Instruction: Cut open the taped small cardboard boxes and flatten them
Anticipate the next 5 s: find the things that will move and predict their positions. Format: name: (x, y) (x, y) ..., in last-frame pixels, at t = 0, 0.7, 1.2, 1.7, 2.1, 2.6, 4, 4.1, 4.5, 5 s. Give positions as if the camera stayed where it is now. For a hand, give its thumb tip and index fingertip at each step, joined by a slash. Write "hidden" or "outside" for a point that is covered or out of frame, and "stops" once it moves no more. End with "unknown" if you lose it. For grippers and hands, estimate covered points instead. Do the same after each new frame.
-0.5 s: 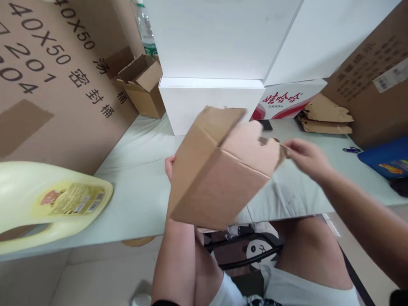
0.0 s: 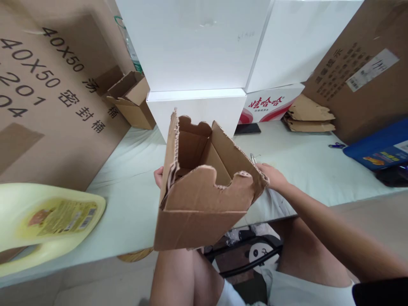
small brown cardboard box: (209, 168) (201, 154) (233, 142) (224, 144) (213, 129) (221, 130) (234, 160) (231, 159) (222, 156) (231, 157)
white utility knife: (254, 162) (261, 166) (288, 155) (302, 154) (287, 154) (264, 166) (270, 166) (271, 167) (275, 168) (275, 168)
right hand: (253, 175)/(253, 172) (240, 196)/(242, 176) (268, 169)/(269, 164) (288, 161)/(281, 161) (289, 159)/(274, 166) (266, 162)/(251, 178) (266, 170)/(261, 155) (266, 169)/(261, 155) (257, 176)/(251, 156) (246, 181)/(253, 150)

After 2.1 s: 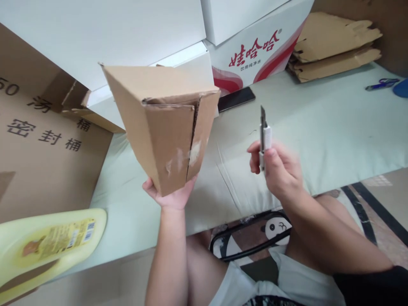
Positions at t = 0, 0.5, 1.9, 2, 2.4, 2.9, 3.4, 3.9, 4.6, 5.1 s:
small brown cardboard box: (166, 123) (178, 121) (212, 151) (210, 150) (201, 148) (208, 149) (210, 149) (211, 150) (213, 151) (215, 150)
white utility knife: (265, 140) (232, 164) (260, 151) (261, 151) (266, 152) stops
left hand: (148, 174)/(165, 154) (163, 174)/(178, 150) (160, 171)/(181, 166) unknown
right hand: (266, 149)/(252, 158) (233, 159)/(224, 179) (255, 155)/(248, 136) (256, 154)/(248, 135) (247, 164)/(236, 140) (232, 174)/(238, 132) (230, 174)/(238, 133) (231, 175)/(239, 131) (232, 176)/(240, 131) (235, 179)/(242, 131)

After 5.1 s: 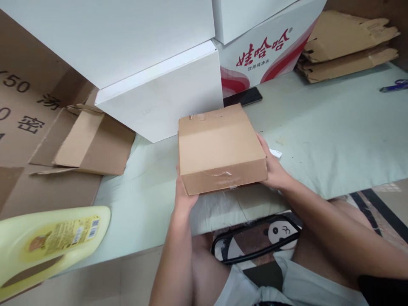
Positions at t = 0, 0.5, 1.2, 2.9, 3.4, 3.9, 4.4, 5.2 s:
small brown cardboard box: (221, 150) (222, 150) (223, 150) (226, 146) (223, 149) (224, 142) (223, 144) (224, 136)
left hand: (204, 172)/(191, 165) (205, 174)/(191, 164) (204, 172)/(192, 164) (211, 199)/(197, 157) (184, 170)/(188, 152) (198, 175)/(182, 153) (208, 173)/(178, 157) (182, 164)/(172, 157)
right hand: (241, 181)/(249, 131) (241, 178)/(250, 131) (243, 179)/(251, 130) (266, 150)/(254, 133) (263, 154)/(252, 136) (270, 162)/(257, 133) (265, 158)/(254, 155) (292, 139)/(272, 142)

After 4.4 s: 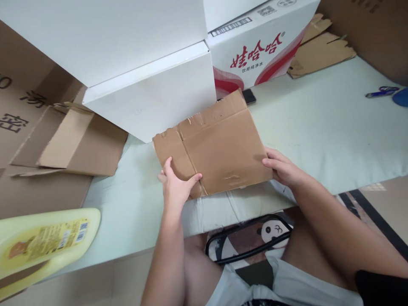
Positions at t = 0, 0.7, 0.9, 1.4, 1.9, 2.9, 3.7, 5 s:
small brown cardboard box: (215, 146) (216, 139) (213, 123) (222, 160) (232, 170) (233, 177) (234, 176) (232, 170)
left hand: (201, 174)/(171, 158) (173, 166)/(165, 159) (177, 166)/(163, 155) (144, 178)/(172, 166) (187, 174)/(185, 174) (197, 176)/(197, 173) (197, 176)/(194, 174) (200, 177)/(199, 174)
right hand: (256, 161)/(246, 157) (281, 143)/(263, 145) (271, 155)/(260, 147) (264, 152)/(259, 138) (268, 152)/(261, 141) unknown

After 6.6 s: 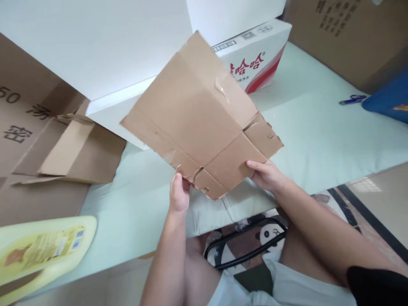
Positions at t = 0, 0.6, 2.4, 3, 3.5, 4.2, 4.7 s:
small brown cardboard box: (201, 119) (368, 70) (306, 70) stops
small brown cardboard box: (76, 151) (76, 151) (76, 151) (76, 151) (75, 164) (190, 164) (193, 199)
left hand: (181, 170)/(189, 176) (194, 182)/(179, 197) (194, 179)/(182, 190) (179, 186)/(167, 200) unknown
right hand: (246, 162)/(239, 150) (391, 127)/(397, 119) (284, 103)/(288, 111) (130, 186)/(129, 182) (58, 189)/(60, 187) (211, 189)/(208, 195) (218, 251)/(236, 251)

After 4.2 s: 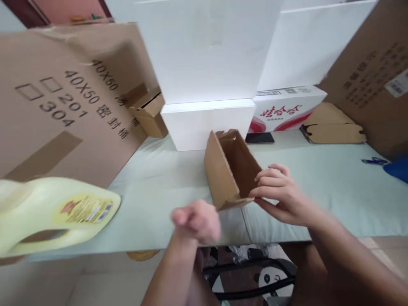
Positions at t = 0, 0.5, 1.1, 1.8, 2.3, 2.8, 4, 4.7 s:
white utility knife: (275, 180) (275, 180) (275, 180) (267, 172) (258, 176) (261, 168) (267, 182) (259, 190)
small brown cardboard box: (231, 170) (239, 198) (231, 186) (228, 189) (204, 148) (223, 147) (251, 174) (240, 174)
left hand: (200, 222)/(198, 221) (224, 161)/(215, 151) (214, 165)/(208, 162) (207, 166)/(210, 160) (173, 162)/(186, 166) (216, 168)/(207, 159) unknown
right hand: (256, 195)/(252, 199) (264, 248)/(280, 253) (257, 187)/(247, 184) (267, 176)/(264, 170) (256, 175)/(251, 176) (256, 168)/(250, 171) (267, 189)/(245, 189) (256, 196)/(238, 191)

